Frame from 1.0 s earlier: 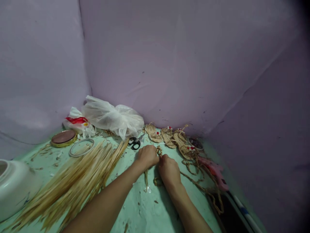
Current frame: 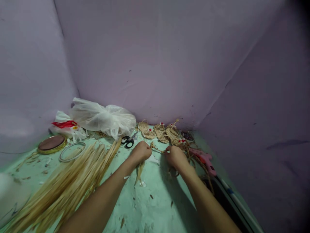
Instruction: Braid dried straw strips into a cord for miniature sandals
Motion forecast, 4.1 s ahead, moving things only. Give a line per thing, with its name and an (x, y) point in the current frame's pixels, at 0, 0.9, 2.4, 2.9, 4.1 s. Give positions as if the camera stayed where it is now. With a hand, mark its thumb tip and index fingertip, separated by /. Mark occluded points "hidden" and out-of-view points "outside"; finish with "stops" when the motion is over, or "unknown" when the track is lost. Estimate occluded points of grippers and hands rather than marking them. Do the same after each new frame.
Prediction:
right hand: (169, 155)/(167, 153) (197, 130)/(196, 126) (154, 151)/(155, 151) (152, 151)/(156, 152) (159, 153)/(157, 155)

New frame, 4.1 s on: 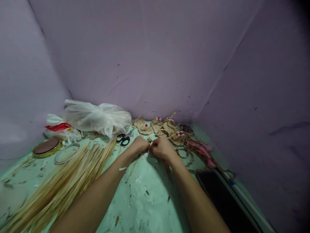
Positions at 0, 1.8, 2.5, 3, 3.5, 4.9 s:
left hand: (149, 149)/(147, 148) (151, 157)/(151, 154) (149, 149)/(146, 151) unknown
right hand: (155, 149)/(153, 150) (151, 150)/(151, 149) (151, 151)/(150, 152) (148, 152)/(149, 150) unknown

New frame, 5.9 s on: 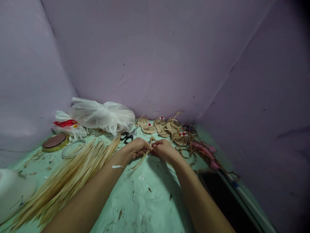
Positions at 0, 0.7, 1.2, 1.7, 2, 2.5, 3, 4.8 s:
right hand: (154, 147)/(154, 150) (151, 150)/(153, 151) (152, 152)/(152, 152) (150, 153)/(150, 153) (154, 153)/(153, 152) (158, 147)/(158, 150) unknown

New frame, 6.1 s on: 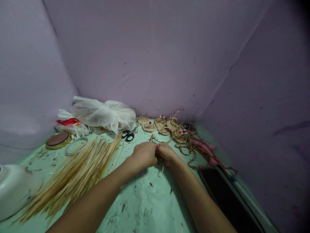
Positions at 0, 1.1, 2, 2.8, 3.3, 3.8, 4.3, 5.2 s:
dried straw strip: hidden hidden hidden hidden hidden (107, 165) (104, 169) (126, 171)
left hand: (154, 160)/(155, 157) (152, 152)/(148, 154) (147, 153)/(147, 154) (148, 154)/(149, 156) (105, 132)/(105, 134) (119, 136)/(117, 135) (126, 135)/(126, 136) (148, 153)/(142, 154)

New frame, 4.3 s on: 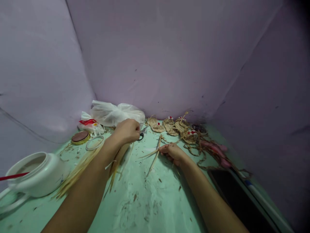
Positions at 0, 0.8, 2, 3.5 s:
dried straw strip: (119, 162) (138, 166) (187, 165) (164, 180)
left hand: (137, 133)/(137, 135) (157, 151)/(152, 152) (160, 151)/(159, 152) (159, 150)/(155, 148)

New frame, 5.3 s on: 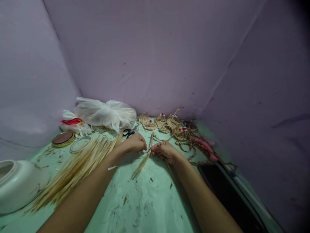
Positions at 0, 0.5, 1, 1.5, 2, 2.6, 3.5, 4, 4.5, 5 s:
dried straw strip: (171, 176) (172, 181) (172, 178) (173, 174) (160, 177) (143, 181) hidden hidden (140, 180) (139, 179)
dried straw strip: hidden hidden hidden hidden hidden hidden hidden (119, 149) (183, 155) (173, 180)
right hand: (152, 151)/(153, 152) (155, 153)/(152, 151) (153, 152)/(152, 151) (150, 150)/(150, 152) (156, 153)/(156, 152) (159, 145)/(159, 148) (134, 136)/(133, 138) (122, 136)/(122, 137) (160, 126)/(167, 125) (160, 156)/(156, 154)

